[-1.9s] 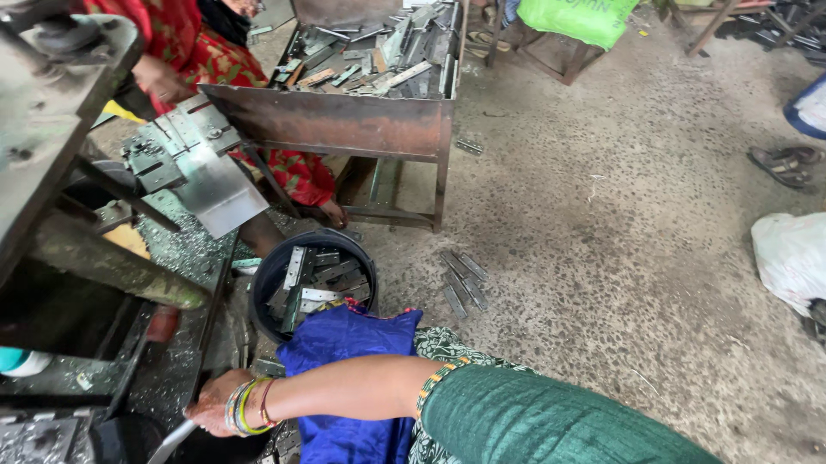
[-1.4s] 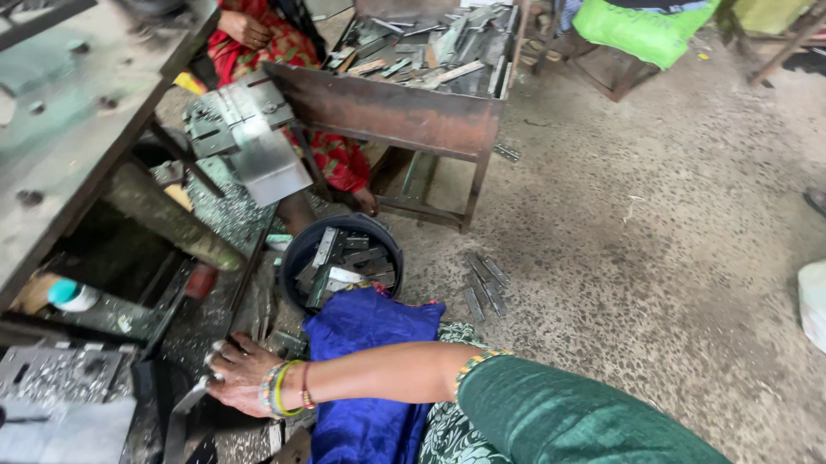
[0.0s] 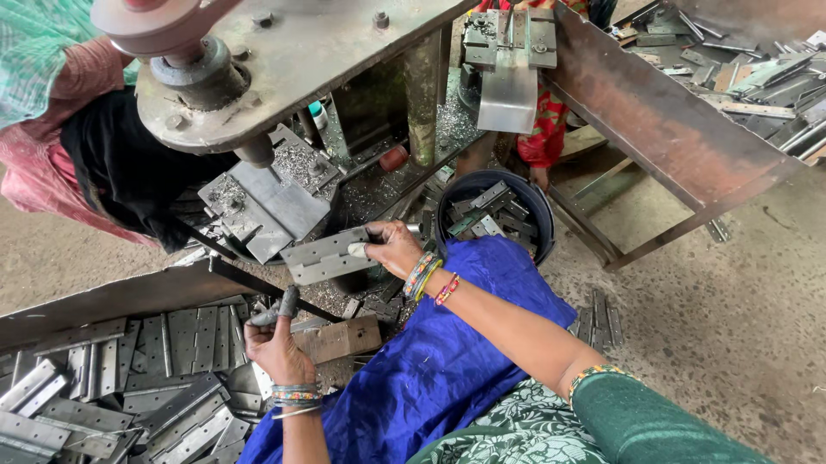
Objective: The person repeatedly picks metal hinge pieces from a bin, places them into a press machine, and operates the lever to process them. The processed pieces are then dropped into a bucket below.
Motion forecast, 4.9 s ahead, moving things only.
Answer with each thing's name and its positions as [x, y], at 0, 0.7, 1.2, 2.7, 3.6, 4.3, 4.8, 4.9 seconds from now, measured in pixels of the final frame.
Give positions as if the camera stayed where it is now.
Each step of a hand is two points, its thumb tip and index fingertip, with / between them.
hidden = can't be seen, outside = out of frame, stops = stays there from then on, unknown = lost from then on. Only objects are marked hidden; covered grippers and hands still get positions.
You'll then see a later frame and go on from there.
steel press lever handle: [403, 229] [403, 229] [403, 229] [393, 246] [397, 246] [395, 232] [400, 239] [397, 231]
steel hinge with holes: [328, 256] [297, 215] [294, 209] [292, 191] [278, 182] [273, 176] [265, 171] [261, 169]
left hand: [284, 307]/[270, 315] [268, 309]/[269, 317] [259, 318]/[267, 322] [315, 221]/[291, 204] [305, 203]/[290, 201] [311, 198]/[282, 189] [315, 204]/[285, 199] [312, 200]/[281, 199]
right hand: [356, 252]/[350, 242] [323, 238]/[312, 233] [319, 237]/[309, 230] [414, 267]/[427, 259] [418, 255]/[430, 242] [424, 241]/[426, 224] [433, 250]/[431, 243] [434, 241]/[432, 236]

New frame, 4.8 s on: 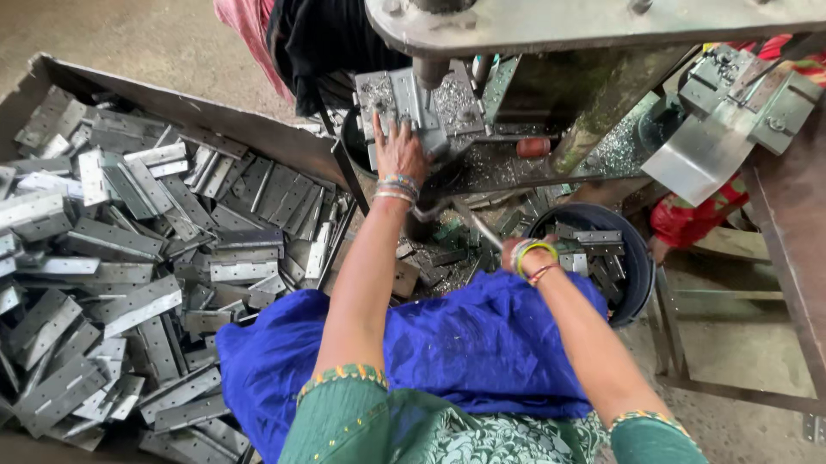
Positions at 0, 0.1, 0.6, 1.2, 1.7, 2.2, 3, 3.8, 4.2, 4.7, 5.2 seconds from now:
steel press lever handle: [485, 231] [487, 222] [479, 229] [476, 234] [472, 234] [476, 204] [475, 205] [473, 203] [476, 203] [482, 199] [485, 197]
steel hinge with holes: [413, 101] [411, 97] [412, 88] [410, 88] [410, 84] [404, 87] stops
left hand: [435, 155]/[412, 135] [434, 149]/[409, 132] [431, 144]/[409, 121] [430, 135]/[407, 113] [432, 141]/[407, 112] [333, 261]/[325, 237] [344, 238]/[337, 227] [350, 248]/[343, 238] [345, 253]/[341, 238] [356, 252]/[350, 239] [356, 248]/[352, 234]
right hand: [507, 260]/[509, 252] [514, 253]/[515, 247] [510, 280]/[506, 262] [499, 276]/[501, 265] [491, 271]/[488, 261] [497, 234]/[501, 214] [479, 220]/[493, 205] [482, 220]/[498, 204] [483, 220]/[498, 206] [492, 215]/[508, 199] [495, 213]/[509, 196]

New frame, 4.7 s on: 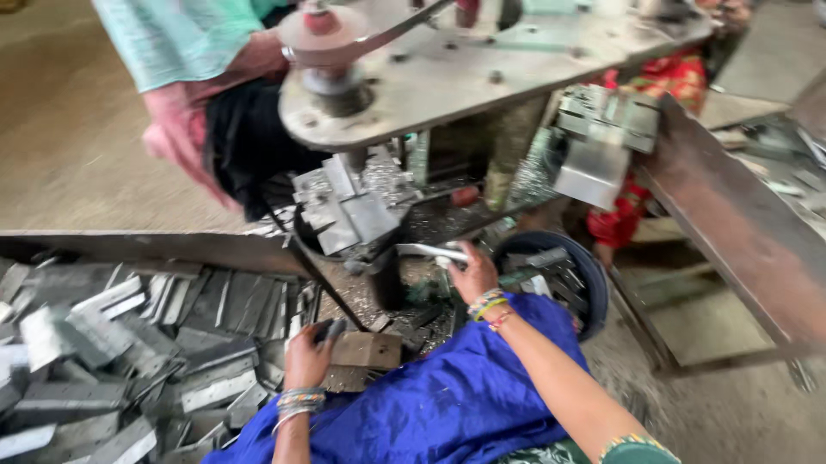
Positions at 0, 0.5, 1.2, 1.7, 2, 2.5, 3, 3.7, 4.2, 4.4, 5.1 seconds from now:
steel press lever handle: [434, 251] [436, 250] [434, 245] [429, 246] [429, 246] [428, 245] [428, 246] [428, 248] [426, 245] [425, 245] [423, 239]
left hand: [332, 334]/[324, 323] [332, 330]/[324, 317] [302, 319]/[271, 303] [333, 320]/[320, 311] [335, 324]/[325, 312] [333, 324]/[326, 312] [333, 323]/[325, 314] [333, 323]/[325, 313] [336, 317]/[324, 314] [335, 316]/[323, 317] [295, 316]/[269, 302]
right hand: [447, 263]/[456, 245] [448, 260]/[455, 243] [447, 255]/[451, 239] [444, 254]/[451, 239] [444, 254]/[450, 238] [442, 254]/[450, 238] [443, 255]/[449, 239] [441, 255]/[448, 240] [439, 254]/[448, 241] [441, 253]/[450, 240] [434, 247]/[438, 229]

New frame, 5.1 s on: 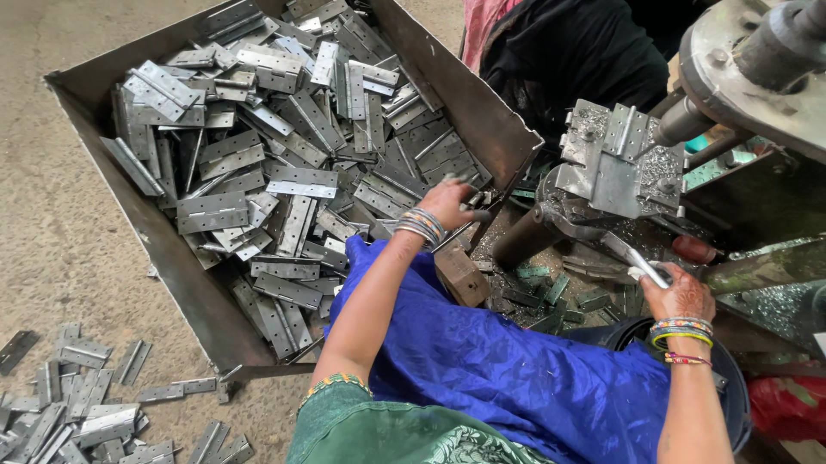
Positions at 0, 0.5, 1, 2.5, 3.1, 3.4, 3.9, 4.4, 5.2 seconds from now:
left hand: [484, 218]/[471, 188] [477, 192]/[470, 147] [477, 168]/[472, 135] [479, 183]/[473, 147] [494, 190]/[487, 132] [499, 191]/[491, 132] [503, 207]/[499, 138] [528, 216]/[518, 134] [524, 230]/[524, 163]

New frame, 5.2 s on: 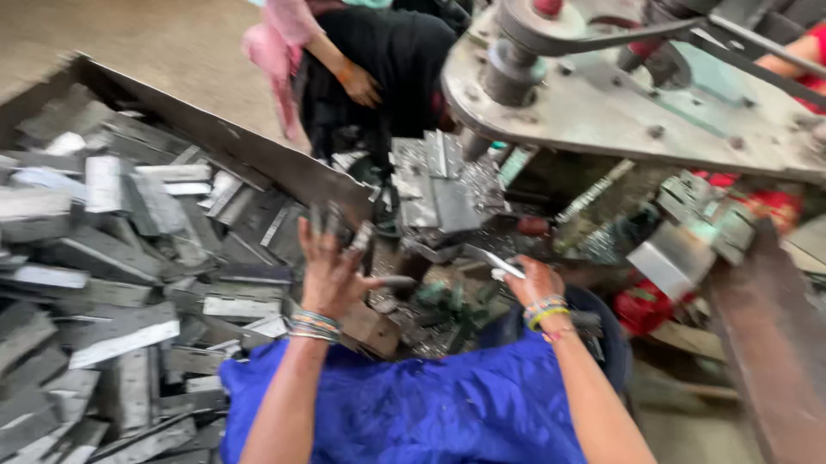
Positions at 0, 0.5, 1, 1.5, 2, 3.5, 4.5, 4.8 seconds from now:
left hand: [395, 281]/[364, 227] [375, 253]/[347, 212] [364, 252]/[331, 205] [357, 247]/[315, 197] [314, 231]/[293, 210] [334, 219]/[323, 206] [297, 254]/[263, 224] [305, 263]/[288, 238]

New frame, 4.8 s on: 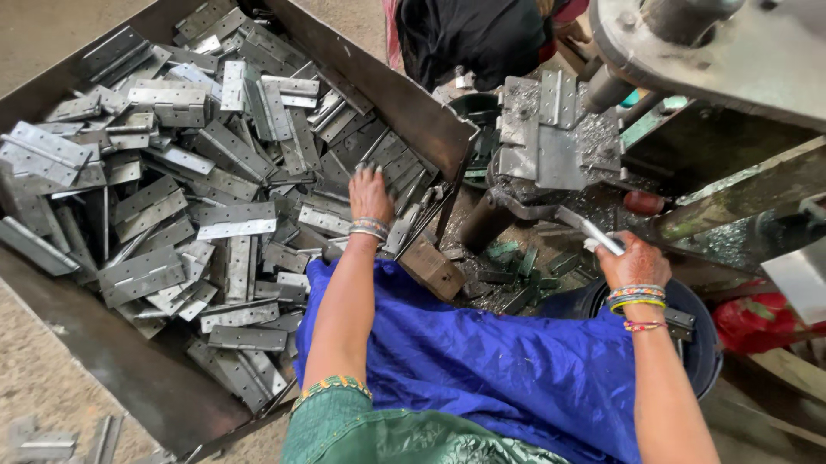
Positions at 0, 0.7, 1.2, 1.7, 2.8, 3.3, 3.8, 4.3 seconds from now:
steel press lever handle: [591, 231] [590, 225] [594, 231] [593, 231] [591, 231] [627, 259] stops
steel hinge with holes: hidden [378, 147] [379, 161] [400, 184] [405, 172] [453, 196] [564, 169] [562, 164]
left hand: [388, 192]/[377, 165] [397, 171]/[387, 148] [403, 195]/[394, 189] [417, 212]/[403, 195] [400, 186]/[398, 184] [438, 202]/[445, 202] [451, 216]/[462, 203] [456, 207]/[464, 189]
right hand: [596, 247]/[613, 237] [596, 243]/[613, 232] [599, 247]/[614, 238] [599, 249]/[617, 237] [599, 249]/[616, 238] [498, 264]/[521, 219] [575, 220]/[567, 199] [579, 205]/[561, 185]

